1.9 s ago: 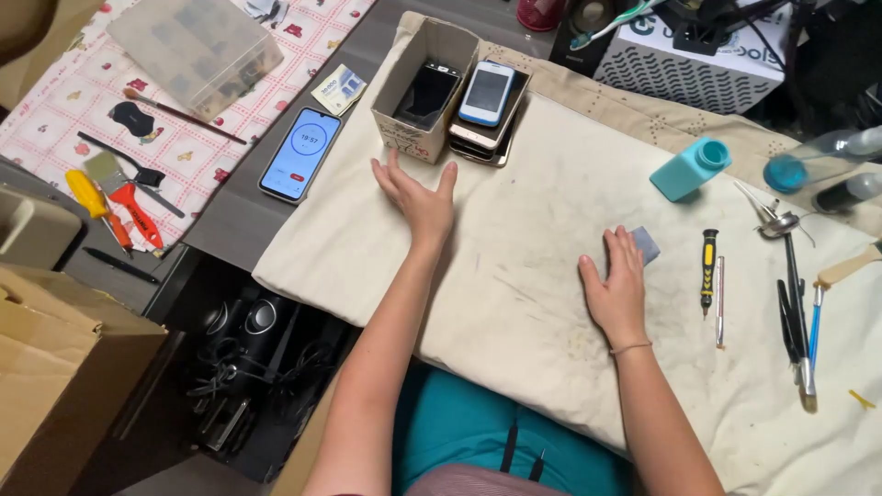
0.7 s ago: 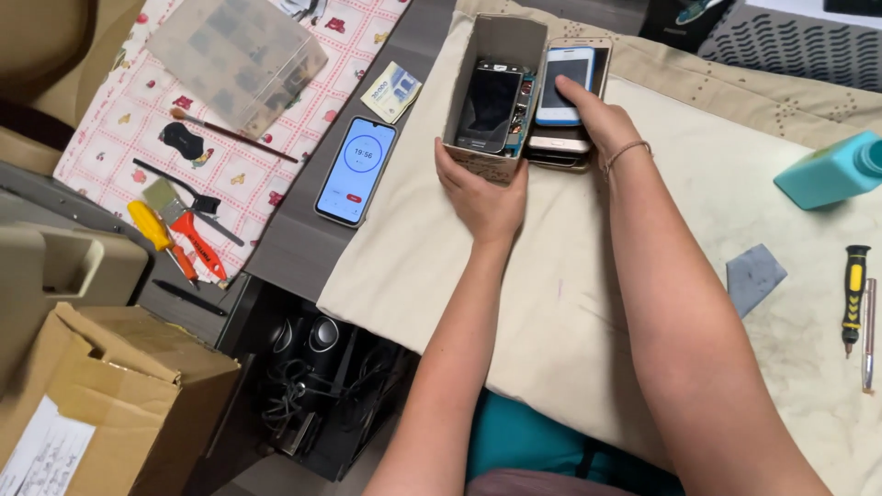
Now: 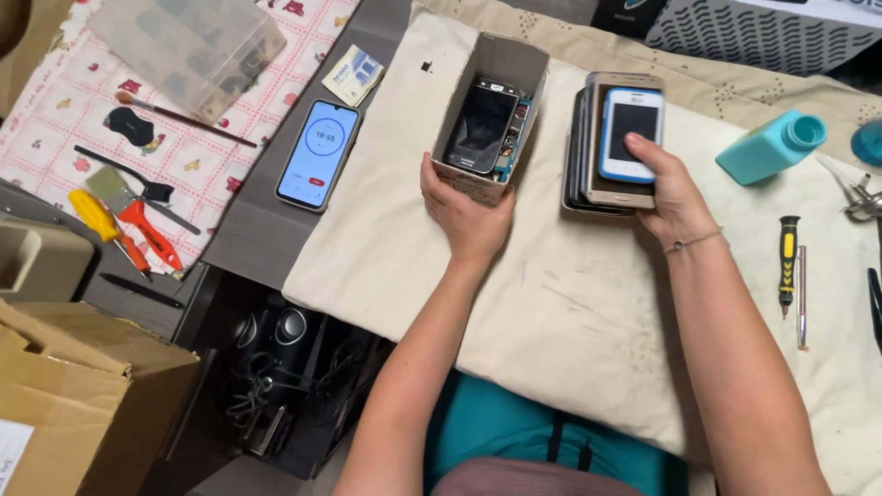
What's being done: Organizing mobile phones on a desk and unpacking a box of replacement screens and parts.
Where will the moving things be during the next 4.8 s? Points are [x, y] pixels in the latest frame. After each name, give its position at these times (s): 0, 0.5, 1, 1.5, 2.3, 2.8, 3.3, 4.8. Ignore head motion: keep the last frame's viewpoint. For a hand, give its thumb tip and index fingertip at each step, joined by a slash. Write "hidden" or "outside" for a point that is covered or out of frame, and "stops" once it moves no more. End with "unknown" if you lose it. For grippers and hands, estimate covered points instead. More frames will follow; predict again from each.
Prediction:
small open cardboard box: [489, 118] [487, 191] stops
small white phone with blue case: [631, 135] [593, 243] [445, 235] [309, 211] [403, 206] [415, 208] [353, 206] [442, 219]
large gold smartphone: [620, 141] [586, 215] [454, 226] [309, 197] [411, 198] [425, 195] [364, 196] [453, 203]
gold-edged phone with black screen: hidden hidden [528, 178] [498, 152] hidden hidden hidden hidden
white-edged phone with black screen: hidden hidden [501, 193] [341, 155] [458, 155] [523, 141] [501, 148] hidden
black phone with cracked screen: hidden hidden [490, 202] [333, 168] [444, 168] [453, 154] [387, 166] [473, 158]
black smartphone: hidden hidden [480, 208] [326, 177] [433, 176] [444, 167] [379, 176] [470, 172]
dark blue smartphone: hidden hidden [466, 212] [319, 186] [420, 184] [435, 178] [371, 185] [462, 180]
left hand: [510, 192]/[423, 155] [588, 297]/[542, 197] [422, 215]/[466, 203] [273, 204]/[310, 161] [379, 188]/[422, 168] [393, 188]/[450, 155] [332, 195]/[373, 164] [424, 203]/[465, 176]
right hand: [624, 132]/[614, 135] [589, 276]/[627, 196] [566, 176]/[558, 169] [541, 151]/[529, 149] [497, 121]/[520, 155] [555, 124]/[547, 146] [529, 132]/[534, 134] [487, 177]/[490, 206]

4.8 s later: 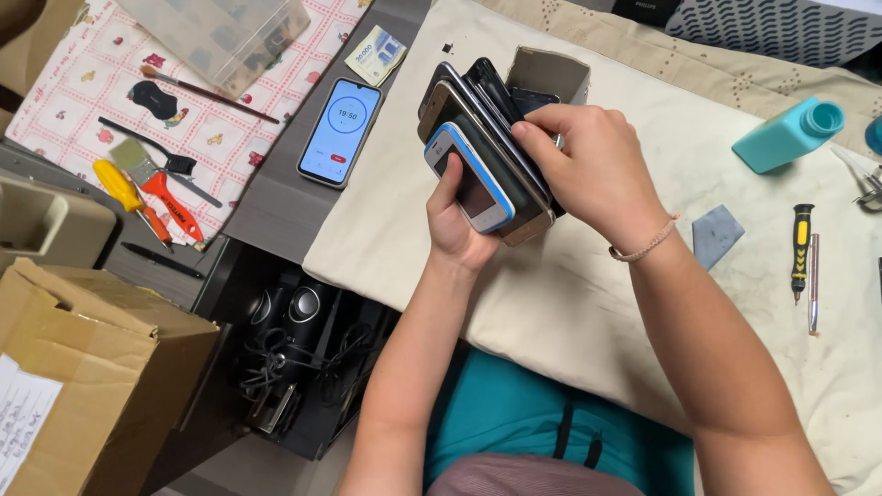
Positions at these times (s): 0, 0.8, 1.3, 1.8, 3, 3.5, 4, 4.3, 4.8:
small white phone with blue case: [470, 176] [396, 163] [415, 162] [435, 163] [418, 156] [431, 154] [448, 151] [404, 151] [407, 152]
large gold smartphone: [482, 158] [406, 148] [426, 151] [452, 151] [429, 144] [445, 141] [472, 139] [424, 135] [426, 139]
black phone with cracked screen: [507, 110] [556, 101] [521, 125] hidden hidden hidden hidden hidden hidden
black smartphone: [502, 127] [431, 132] [452, 135] [484, 133] [539, 112] [521, 123] [540, 82] [540, 82] hidden
dark blue smartphone: [493, 135] [417, 135] [435, 135] [464, 130] [432, 116] [455, 105] [497, 92] [558, 92] [522, 119]
left hand: [457, 155]/[495, 132] [370, 143]/[393, 122] [394, 144]/[413, 126] [418, 137]/[469, 119] [396, 136]/[431, 110] [411, 133]/[445, 123] [433, 125]/[487, 108] [380, 133]/[404, 110] [385, 131]/[413, 124]
right hand: [522, 125]/[522, 156] [590, 91]/[610, 111] [544, 116]/[543, 148] [514, 91]/[506, 136] [564, 118]/[573, 128] [563, 150]/[547, 151] [517, 107]/[546, 149] [584, 79]/[608, 113] [548, 108]/[560, 143]

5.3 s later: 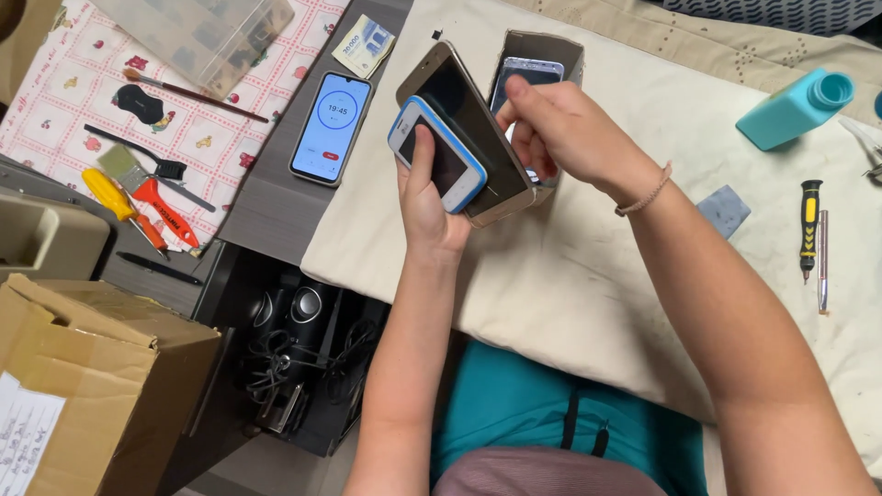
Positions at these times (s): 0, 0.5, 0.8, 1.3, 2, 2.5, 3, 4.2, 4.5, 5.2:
small open cardboard box: [537, 96] [537, 96] [537, 96] [537, 96] [537, 96] [537, 96] [507, 128] [136, 140] [151, 134] [204, 127]
small white phone with blue case: [437, 153] [426, 154] [429, 157] [441, 151] [580, 108] [566, 113] [551, 119] [161, 103] [175, 100] [206, 95]
large gold smartphone: [469, 131] [548, 96] [521, 102] [523, 110] [529, 107] [529, 107] [513, 108] [140, 130] [153, 131] [184, 121]
left hand: [420, 131]/[423, 109] [408, 130]/[418, 112] [403, 132]/[419, 115] [407, 138]/[428, 124] [555, 201]/[530, 141] [567, 212]/[527, 137] [539, 185]/[452, 134] [228, 131]/[156, 183] [217, 106]/[153, 169] [280, 129]/[208, 193]
right hand: [510, 78]/[503, 141] [569, 90]/[592, 124] [532, 107]/[551, 144] [526, 115]/[567, 143] [604, 98]/[596, 76] [534, 88]/[581, 47] [624, 142]/[634, 121] [586, 158]/[588, 141] [581, 158]/[580, 144] [609, 166]/[615, 155]

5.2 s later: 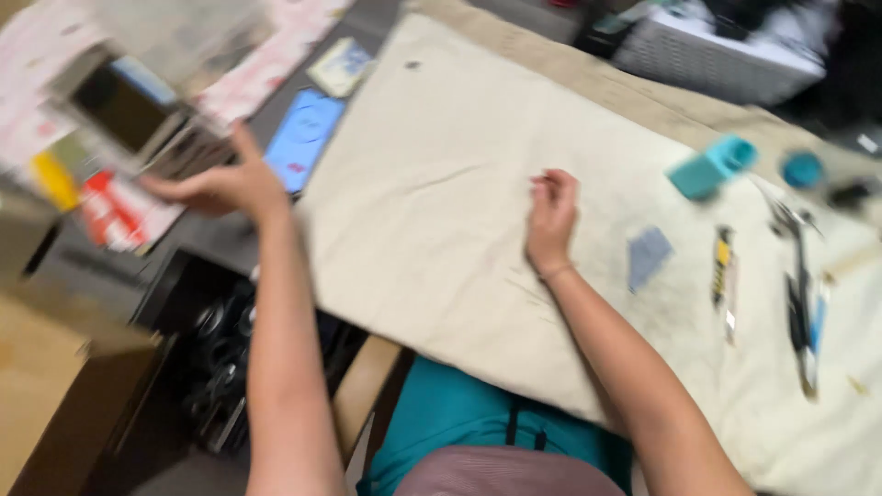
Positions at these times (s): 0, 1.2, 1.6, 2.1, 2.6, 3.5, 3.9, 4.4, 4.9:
metal pump cap with tube: hidden [862, 158] [744, 116] [743, 121] [776, 99] [768, 113] [780, 111] [797, 109] [815, 107]
teal plastic bottle: [711, 167] [711, 167] [711, 167] [695, 146] [737, 132] [725, 134] stops
yellow and black screwdriver: [721, 265] [721, 265] [721, 265] [721, 265] [721, 265] [721, 265] [721, 265] [717, 248] outside
left hand: [226, 122]/[141, 180] [619, 210]/[611, 183] [618, 213]/[611, 191] [620, 215]/[616, 197] [621, 223]/[617, 204] [622, 228]/[619, 207] [624, 229]/[621, 208] stops
right hand: [542, 186]/[547, 176] [843, 169]/[876, 146] [730, 132]/[743, 100] [714, 149]/[745, 114] [775, 129]/[779, 105] [731, 140]/[760, 124] unknown

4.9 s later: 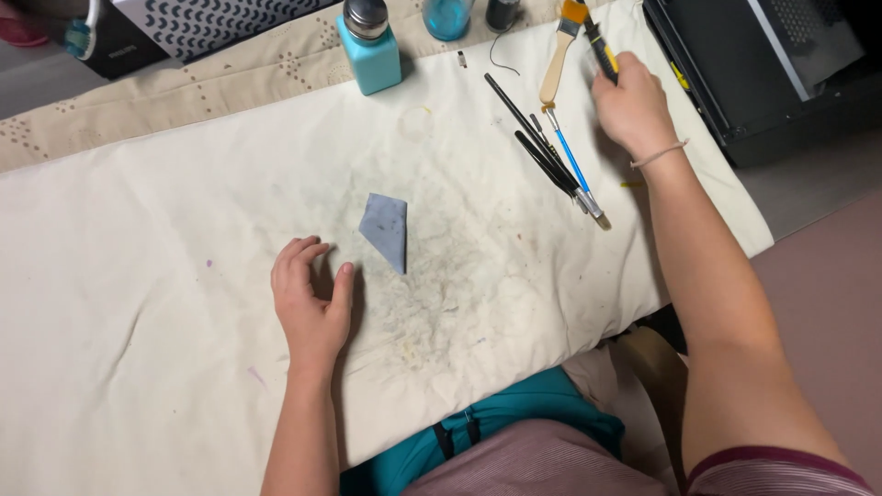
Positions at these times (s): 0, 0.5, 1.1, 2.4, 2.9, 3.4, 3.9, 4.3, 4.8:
yellow and black screwdriver: [602, 52] [533, 150] [628, 152] [613, 41] [613, 41] [613, 41] hidden hidden hidden
bunch of thin brushes and tweezers: [554, 154] [532, 158] [604, 144] [604, 52] stops
flat brush with wooden handle: [561, 52] [561, 52] [561, 52] [563, 46] [511, 152] [324, 422] [134, 416] [37, 469] outside
small folded blue-grey cloth: [386, 229] [386, 229] [386, 229] [386, 229] [393, 269] outside outside outside outside
left hand: [350, 264]/[326, 248] [350, 265]/[326, 248] [345, 266]/[324, 251] [365, 267]/[343, 248] [391, 287]/[372, 293] outside outside outside outside
right hand: [586, 88]/[598, 88] [545, 184]/[556, 164] [576, 136]/[597, 130] [550, 58]/[576, 76] [524, 184]/[527, 185] [349, 357]/[337, 347] [197, 412]/[193, 392] [99, 458]/[103, 439] [22, 351]/outside

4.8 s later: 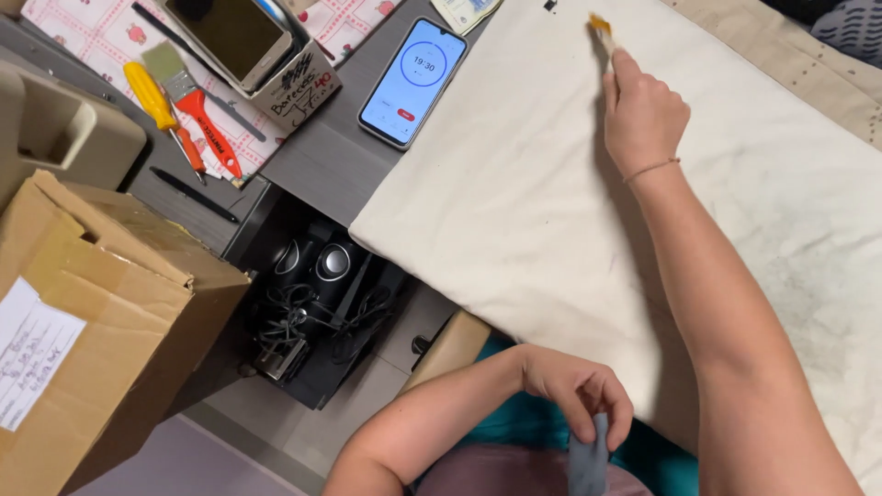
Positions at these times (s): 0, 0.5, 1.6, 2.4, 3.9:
flat brush with wooden handle: [606, 41] hidden [629, 221] outside [848, 353]
small folded blue-grey cloth: [587, 457] [629, 451] outside outside [612, 495]
left hand: [589, 445]/[612, 449] [612, 433]/[629, 440] [590, 491]/outside [596, 481]/[600, 488] [588, 454]/[597, 441]
right hand: [594, 92]/[593, 61] [617, 75]/[616, 83] [665, 272]/[645, 252] outside [875, 423]/[854, 389]

